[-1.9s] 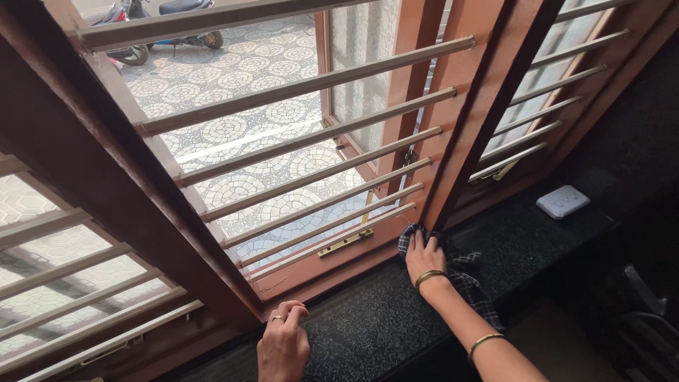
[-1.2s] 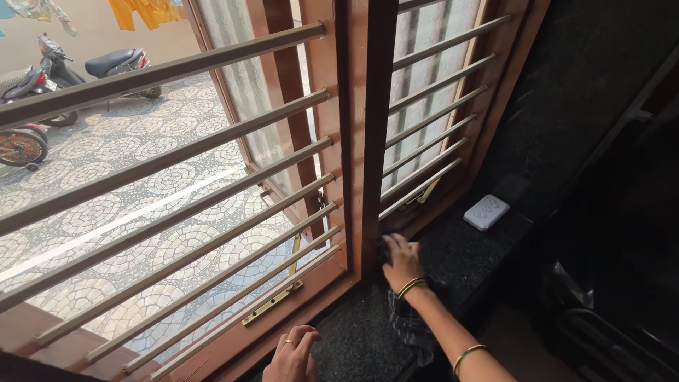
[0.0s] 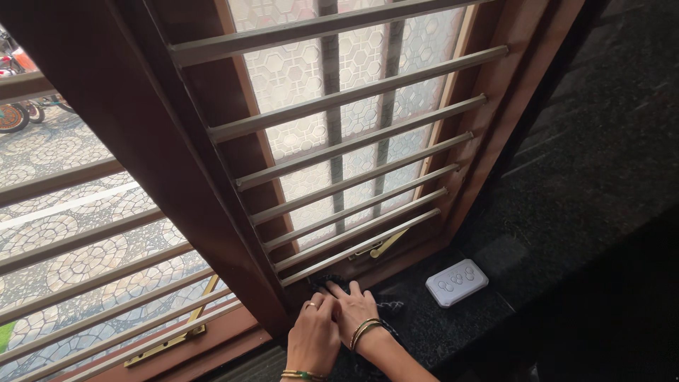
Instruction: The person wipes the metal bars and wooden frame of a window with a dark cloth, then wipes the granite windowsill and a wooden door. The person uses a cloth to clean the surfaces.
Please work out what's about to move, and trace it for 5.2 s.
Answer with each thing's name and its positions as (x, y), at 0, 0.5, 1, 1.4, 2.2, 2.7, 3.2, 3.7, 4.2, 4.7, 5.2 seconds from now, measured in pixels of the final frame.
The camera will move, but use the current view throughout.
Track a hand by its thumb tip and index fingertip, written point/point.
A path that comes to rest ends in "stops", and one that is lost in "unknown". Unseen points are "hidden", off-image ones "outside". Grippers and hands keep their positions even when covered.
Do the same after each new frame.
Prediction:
dark checked cloth: (361, 318) (430, 302) (428, 300) (421, 315) (394, 320) (361, 308) (348, 316) (343, 343) (385, 353) (396, 339) (352, 362)
brass window stay arm: (387, 243) (395, 246) (396, 242) (403, 239) (417, 242) (407, 246) (390, 241) stops
left hand: (329, 324)/(336, 307) (391, 262)/(378, 258) (398, 261)/(383, 251) (403, 272)/(389, 250) (423, 283)/(426, 270) (410, 277)/(409, 266) (397, 277)/(384, 254) (323, 313)/(331, 295) (259, 359)/(266, 339) (270, 369)/(279, 353) (314, 339)/(320, 322)
right hand: (343, 315)/(328, 292) (435, 259)/(443, 234) (421, 257)/(421, 230) (396, 281)/(413, 253) (379, 296)/(379, 277) (346, 310)/(344, 277) (332, 316)/(321, 285) (301, 330)/(299, 313) (369, 315)/(358, 286) (391, 303)/(396, 273) (364, 352)/(350, 324)

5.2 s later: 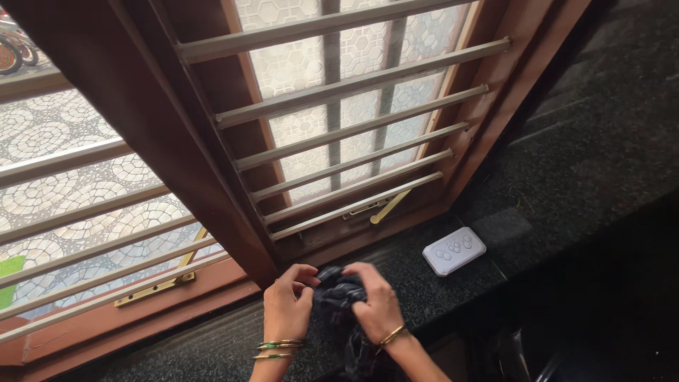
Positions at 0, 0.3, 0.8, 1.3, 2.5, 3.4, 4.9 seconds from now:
dark checked cloth: (342, 313) (376, 284) outside (205, 371) outside outside hidden
left hand: (305, 289)/(311, 273) (244, 306)/(247, 287) outside outside unknown
right hand: (354, 304)/(342, 277) (340, 319)/(346, 275) outside outside outside outside unknown

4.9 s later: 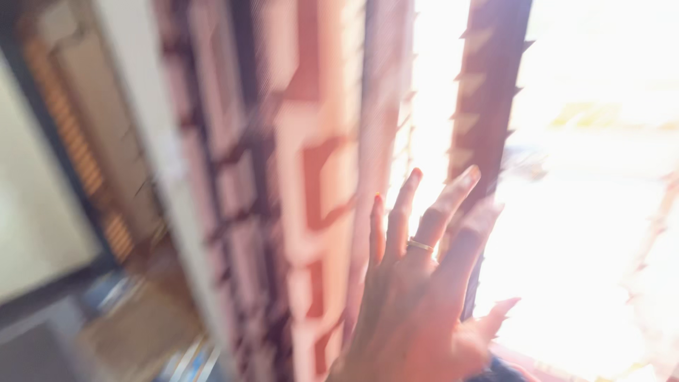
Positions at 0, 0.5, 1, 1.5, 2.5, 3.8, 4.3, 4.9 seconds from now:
dark checked cloth: hidden (648, 124) (500, 9) outside (660, 6) (569, 58) (614, 101) outside
left hand: (503, 322)/(495, 218) (471, 117)/(466, 75) (450, 86)/(452, 21) (443, 80)/(447, 32) (439, 78)/(447, 49) (435, 80)/(437, 31) (431, 100)/(435, 59) (428, 104)/(437, 66)

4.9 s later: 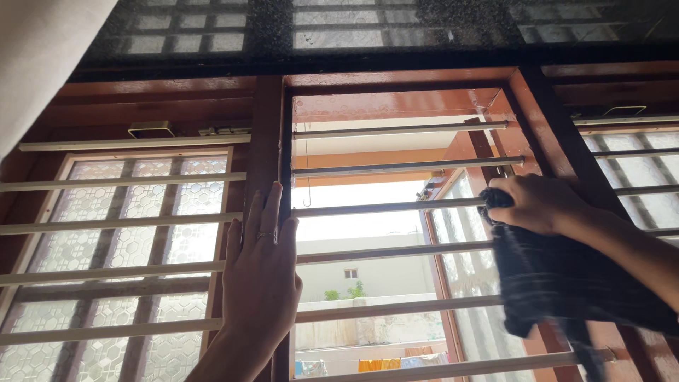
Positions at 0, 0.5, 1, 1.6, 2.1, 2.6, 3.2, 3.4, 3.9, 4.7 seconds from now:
dark checked cloth: (557, 276) (338, 295) (545, 288) (378, 325) (492, 303) (554, 343) (357, 374) outside outside outside
left hand: (278, 262)/(290, 212) (277, 265)/(286, 212) (277, 281)/(280, 211) (279, 276)/(281, 222) (280, 310)/(295, 254) (274, 333)/(290, 282) (275, 359)/(282, 302) (268, 364)/(281, 305) (271, 374)/(281, 312) outside/(284, 345)
right hand: (475, 217)/(478, 195) (311, 237)/(308, 211) (491, 227)/(486, 196) (341, 286)/(347, 255) (410, 278)/(409, 249) (476, 268)/(478, 238) (301, 352)/(301, 316) (436, 333)/(436, 298) (328, 337)/(322, 308) outside/(363, 361)

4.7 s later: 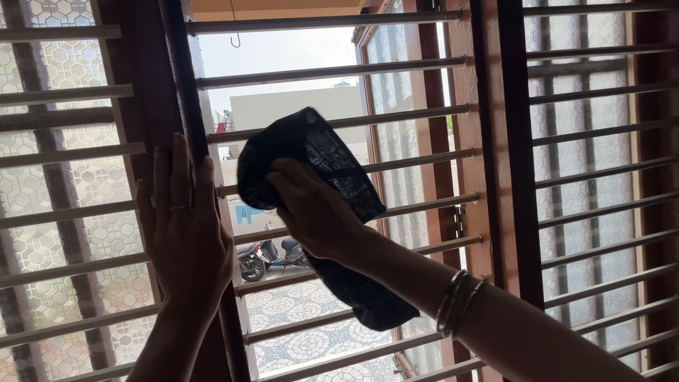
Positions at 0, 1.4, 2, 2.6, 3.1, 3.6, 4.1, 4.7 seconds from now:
dark checked cloth: (318, 207) (470, 227) (292, 303) (388, 277) (455, 278) (310, 318) (477, 318) (376, 332)
left hand: (208, 198)/(208, 159) (225, 275)/(220, 243) (221, 289)/(220, 248) (224, 294)/(223, 259) (226, 300)/(227, 266) (234, 291)/(230, 271) (246, 318)/(232, 286) (245, 331)/(256, 289)
right hand: (289, 200)/(282, 168) (446, 191)/(442, 158) (269, 265)/(275, 232) (327, 250)/(328, 219) (420, 234)/(418, 204) (253, 319)/(246, 277) (427, 268)/(433, 242) (364, 285)/(359, 260)

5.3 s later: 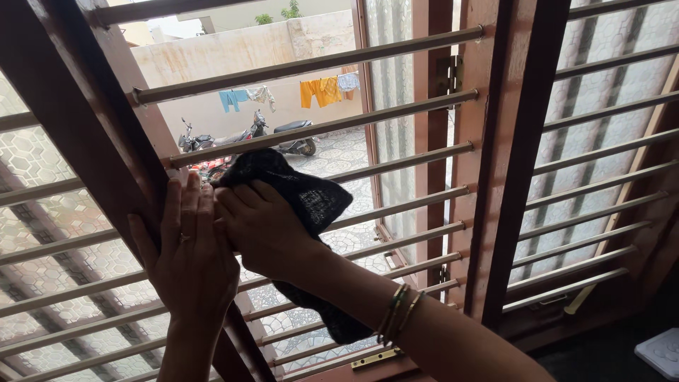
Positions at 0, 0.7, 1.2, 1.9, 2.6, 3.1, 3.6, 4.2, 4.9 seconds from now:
dark checked cloth: (302, 228) (458, 211) (308, 250) (308, 264) (422, 241) (407, 267) (315, 286) (433, 283) (401, 295)
left hand: (227, 216)/(208, 185) (248, 228)/(210, 200) (212, 237)/(206, 200) (226, 251)/(229, 222) (233, 274)/(230, 246) (231, 283)/(234, 252) (246, 300)/(240, 271) (266, 302)/(250, 276) (234, 316)/(240, 281)
right hand: (235, 224)/(218, 193) (406, 178)/(402, 149) (297, 215)/(282, 185) (272, 284)/(249, 248) (368, 233)/(363, 202) (384, 236)/(370, 203) (308, 312)/(288, 280) (408, 251)/(405, 232) (389, 268)/(375, 234)

